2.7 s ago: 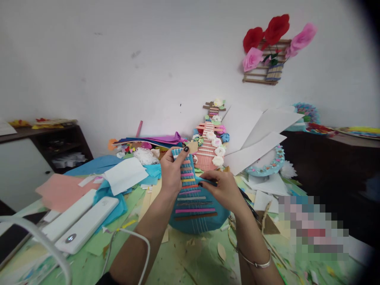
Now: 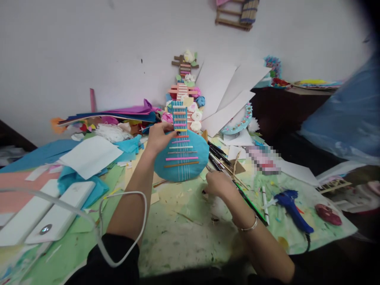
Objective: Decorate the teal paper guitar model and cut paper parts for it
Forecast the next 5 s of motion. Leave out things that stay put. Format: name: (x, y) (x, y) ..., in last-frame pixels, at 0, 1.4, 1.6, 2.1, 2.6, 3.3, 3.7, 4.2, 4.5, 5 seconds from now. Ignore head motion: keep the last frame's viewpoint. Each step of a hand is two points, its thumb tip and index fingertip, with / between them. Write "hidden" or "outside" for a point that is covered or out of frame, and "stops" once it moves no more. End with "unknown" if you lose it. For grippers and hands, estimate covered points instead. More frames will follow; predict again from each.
teal paper guitar model: (181, 150) (188, 153) stops
left hand: (177, 133)/(176, 130) (192, 134)/(189, 119) (192, 133)/(189, 125) (191, 131)/(189, 129) (191, 131)/(190, 127) (192, 132)/(192, 129) (193, 132)/(192, 129) (193, 132)/(191, 131) (190, 130)/(189, 127) (192, 131)/(191, 128)
right hand: (208, 189)/(207, 187) (207, 110)/(209, 110) (206, 111)/(209, 110) (208, 111)/(213, 108) (209, 110)/(223, 113) (212, 111)/(225, 113) (212, 111)/(225, 112) (209, 112)/(209, 112) (210, 112)/(209, 111) (211, 111)/(214, 108)

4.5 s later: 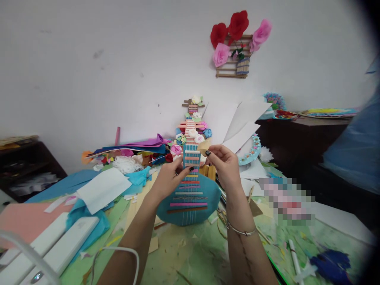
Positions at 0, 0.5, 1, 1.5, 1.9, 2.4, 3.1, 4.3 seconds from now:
teal paper guitar model: (189, 192) (190, 192) (190, 192) (190, 192) (189, 192) (187, 190) (186, 191) (179, 199)
left hand: (191, 167)/(191, 164) (192, 169)/(193, 164) (192, 169)/(193, 166) (193, 169)/(190, 150) (202, 154)/(195, 148) (199, 151)/(193, 149) (197, 150)/(192, 149) (184, 147)/(180, 150)
right hand: (208, 152)/(208, 150) (209, 151)/(213, 147) (210, 152)/(221, 144) (210, 153)/(223, 144) (208, 153)/(218, 144) (209, 152)/(220, 143) (202, 153)/(208, 148) (216, 147)/(219, 146)

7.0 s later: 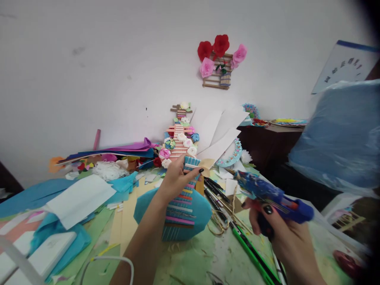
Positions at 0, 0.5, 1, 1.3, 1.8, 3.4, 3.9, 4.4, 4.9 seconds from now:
blue hot glue gun: (273, 201) (248, 190) (246, 189) (245, 189) (248, 190) hidden (287, 231) stops
small beige paper petal: (207, 164) (210, 167) (210, 167) (209, 167) (209, 166) (201, 161) (188, 152) (192, 153) (193, 154)
left hand: (203, 168)/(197, 165) (204, 171)/(199, 167) (204, 170)/(199, 167) (204, 171)/(198, 168) (204, 171)/(198, 167) (198, 165)/(192, 162) (187, 155)/(183, 150) (193, 156)/(187, 151) (194, 158)/(189, 151)
right hand: (263, 206)/(249, 205) (242, 194)/(235, 204) (239, 193)/(234, 208) (238, 193)/(235, 212) (240, 193)/(236, 208) (268, 218)/(266, 212) (191, 160)/(191, 162) (197, 155)/(197, 161) (197, 156)/(199, 162)

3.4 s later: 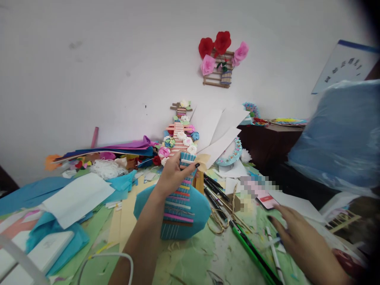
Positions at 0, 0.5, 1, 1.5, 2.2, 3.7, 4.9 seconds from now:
teal paper guitar model: (177, 204) (178, 204) (185, 203) stops
small beige paper petal: (202, 160) (189, 151) (193, 151) (194, 152) stops
left hand: (199, 164)/(193, 160) (188, 153)/(184, 148) (194, 155)/(188, 149) (195, 156)/(189, 150) (193, 155)/(188, 151) (197, 158)/(191, 155) (196, 159)/(191, 153)
right hand: (268, 217)/(267, 211) (192, 159)/(192, 161) (198, 154)/(198, 159) (198, 154)/(200, 160) (198, 155)/(200, 162) (198, 155)/(198, 158) (197, 155)/(199, 156)

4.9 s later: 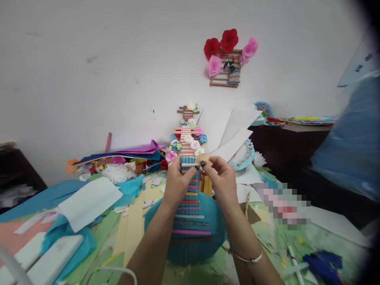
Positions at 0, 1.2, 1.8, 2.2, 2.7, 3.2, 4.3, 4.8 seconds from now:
teal paper guitar model: (189, 218) (190, 218) (190, 218) (191, 218) (184, 201) (180, 200) (185, 178) (190, 172)
small beige paper petal: (202, 159) (207, 161) (207, 161) (207, 160) (178, 147) (177, 148) (200, 137) (203, 133)
left hand: (201, 166)/(196, 159) (204, 167)/(199, 162) (203, 167)/(199, 163) (203, 167)/(199, 162) (179, 156)/(173, 153) (161, 152)/(166, 156) (172, 157)/(168, 145) (173, 169)/(170, 168)
right hand: (202, 162)/(204, 162) (203, 166)/(202, 165) (203, 165)/(205, 166) (205, 163)/(205, 168) (197, 179)/(193, 176) (196, 187)/(195, 187) (204, 174)/(203, 173) (210, 167)/(209, 164)

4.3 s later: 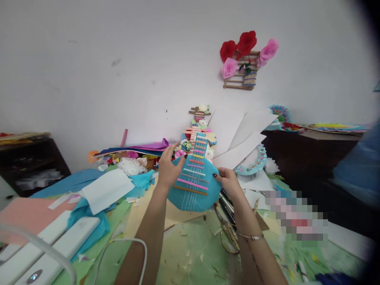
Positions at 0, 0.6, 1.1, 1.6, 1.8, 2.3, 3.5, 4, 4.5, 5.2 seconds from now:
teal paper guitar model: (194, 177) (198, 172) (176, 162) (159, 155) (177, 155) hidden (193, 162) (193, 162) (189, 169) (189, 193)
small beige paper petal: (211, 138) (215, 135) (182, 125) (156, 118) (180, 120) hidden hidden hidden hidden hidden
left hand: (183, 156)/(180, 143) (183, 167)/(180, 166) unknown
right hand: (212, 175)/(211, 174) (219, 169)/(217, 166) (231, 168)/(231, 167) (196, 184)/(197, 175) (190, 191)/(192, 183) (191, 192)/(193, 184) (196, 180)/(199, 176) (208, 165)/(210, 164) (210, 176)/(210, 175) (209, 210)/(212, 206)

